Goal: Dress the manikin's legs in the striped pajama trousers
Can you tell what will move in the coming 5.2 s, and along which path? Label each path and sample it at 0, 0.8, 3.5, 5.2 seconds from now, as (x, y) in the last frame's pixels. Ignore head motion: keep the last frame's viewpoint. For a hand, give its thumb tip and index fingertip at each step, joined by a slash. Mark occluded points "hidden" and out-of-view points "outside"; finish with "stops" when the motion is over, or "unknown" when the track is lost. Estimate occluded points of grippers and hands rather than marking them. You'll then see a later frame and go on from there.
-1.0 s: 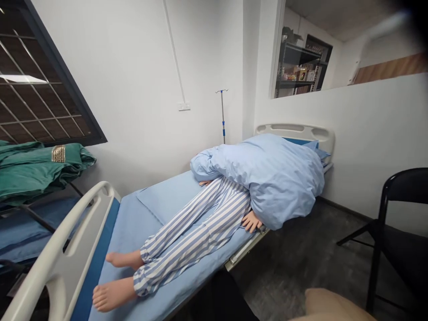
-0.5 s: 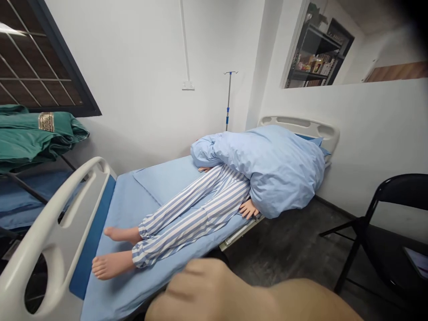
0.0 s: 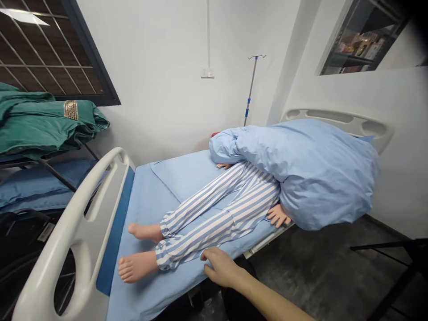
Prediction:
left hand: (121, 265)/(126, 257) (124, 260)/(126, 256) (179, 226)/(180, 233) unknown
right hand: (208, 268)/(202, 262) (175, 238)/(181, 237) (196, 221)/(198, 227) (201, 215)/(201, 219)

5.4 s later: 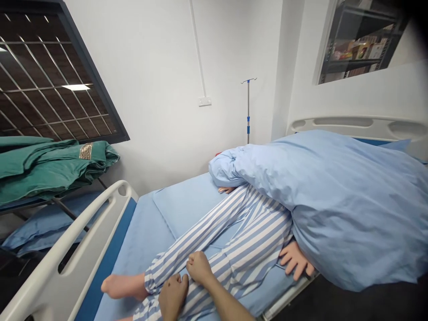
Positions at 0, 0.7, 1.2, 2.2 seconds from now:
left hand: (182, 279)/(182, 289) (184, 257)/(186, 267) (187, 262)/(192, 271) unknown
right hand: (192, 269)/(192, 275) (195, 265)/(198, 268) (195, 261)/(201, 265) (205, 250)/(212, 258)

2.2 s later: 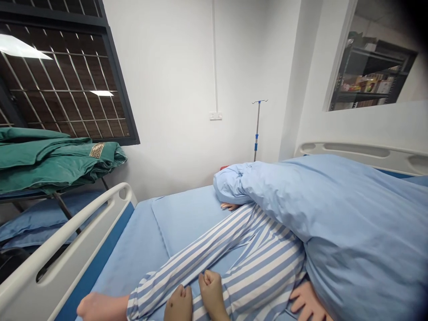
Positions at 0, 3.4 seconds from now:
right hand: (202, 273)/(210, 284) (219, 259)/(224, 269)

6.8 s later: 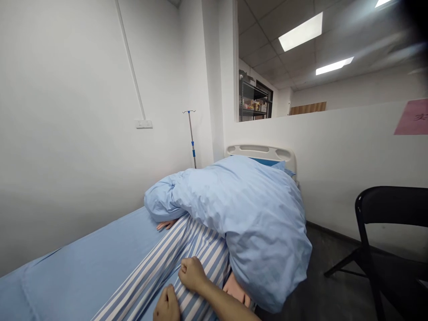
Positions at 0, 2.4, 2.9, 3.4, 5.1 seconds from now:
manikin's right leg in striped pajamas: (137, 285) outside outside outside outside
right hand: (183, 274)/(183, 277) outside outside unknown

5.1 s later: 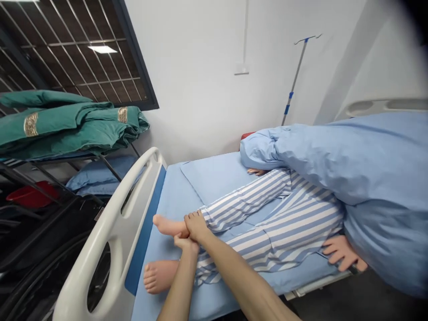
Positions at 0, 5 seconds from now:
manikin's right leg in striped pajamas: (229, 210) (235, 189)
left hand: (182, 232)/(185, 224) (192, 203)/(194, 202)
right hand: (189, 232)/(186, 220) (191, 198)/(191, 185)

